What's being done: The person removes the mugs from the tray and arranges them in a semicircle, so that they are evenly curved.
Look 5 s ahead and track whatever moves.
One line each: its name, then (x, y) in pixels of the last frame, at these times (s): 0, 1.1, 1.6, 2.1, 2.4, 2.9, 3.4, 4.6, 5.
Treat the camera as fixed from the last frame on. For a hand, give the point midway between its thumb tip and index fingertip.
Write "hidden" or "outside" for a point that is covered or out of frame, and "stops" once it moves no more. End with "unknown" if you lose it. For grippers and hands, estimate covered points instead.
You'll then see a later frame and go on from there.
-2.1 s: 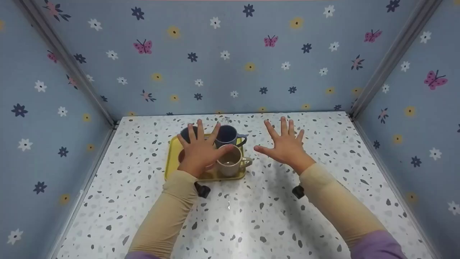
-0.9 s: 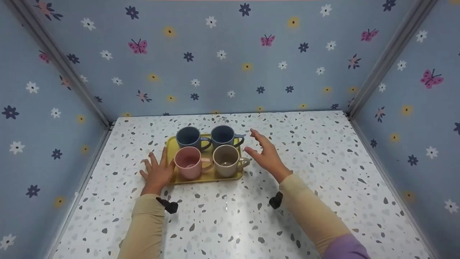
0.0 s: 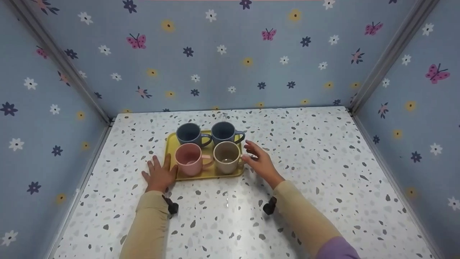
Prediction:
beige mug: (226, 157) (227, 157) (226, 156) (231, 154) (236, 152) (247, 150) (255, 150) (260, 145) (262, 140)
right hand: (239, 144) (235, 154) (235, 154) (240, 151) (246, 148) (256, 147) (264, 147) (269, 141) (271, 135)

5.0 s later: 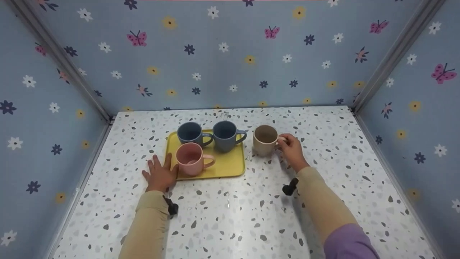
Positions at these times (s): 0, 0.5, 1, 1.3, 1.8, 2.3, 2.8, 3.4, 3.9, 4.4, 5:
beige mug: (264, 140) (268, 134) (271, 131) stops
right hand: (273, 135) (276, 129) (278, 125) (278, 125) (280, 122) (280, 111) (267, 108) (251, 111) (241, 119) (237, 125) (233, 128)

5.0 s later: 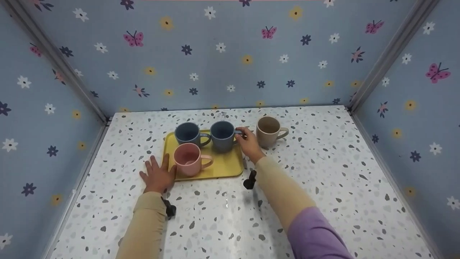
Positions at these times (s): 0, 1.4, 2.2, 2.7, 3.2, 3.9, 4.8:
blue mug: (223, 136) (223, 136) (225, 136) (225, 136) (231, 138) (241, 143) (258, 148)
right hand: (231, 128) (231, 131) (233, 131) (234, 131) (240, 132) (251, 137) (268, 143)

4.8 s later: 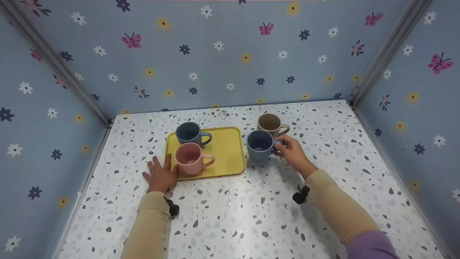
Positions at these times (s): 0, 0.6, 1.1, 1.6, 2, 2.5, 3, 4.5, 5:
blue mug: (259, 145) (271, 145) (277, 146) (282, 146) (285, 145) (286, 144) (287, 142) (290, 137) (290, 136)
right hand: (269, 140) (279, 139) (286, 140) (292, 140) (293, 141) (295, 140) (296, 138) (299, 132) (300, 131)

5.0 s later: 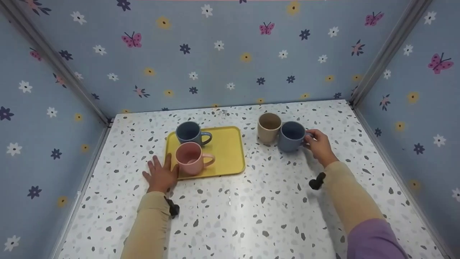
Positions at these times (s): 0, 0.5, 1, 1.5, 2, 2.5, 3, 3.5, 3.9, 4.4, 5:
right hand: (300, 131) (299, 130) (303, 125) (292, 110) (271, 108) (243, 118) (221, 131) (209, 144) (200, 150) stops

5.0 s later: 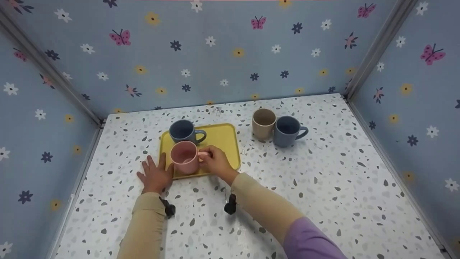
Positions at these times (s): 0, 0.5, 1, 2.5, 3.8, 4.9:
pink mug: (185, 157) (192, 157) (201, 156) (234, 147) (257, 148) (276, 151)
right hand: (195, 151) (201, 150) (211, 149) (243, 140) (266, 140) (285, 144)

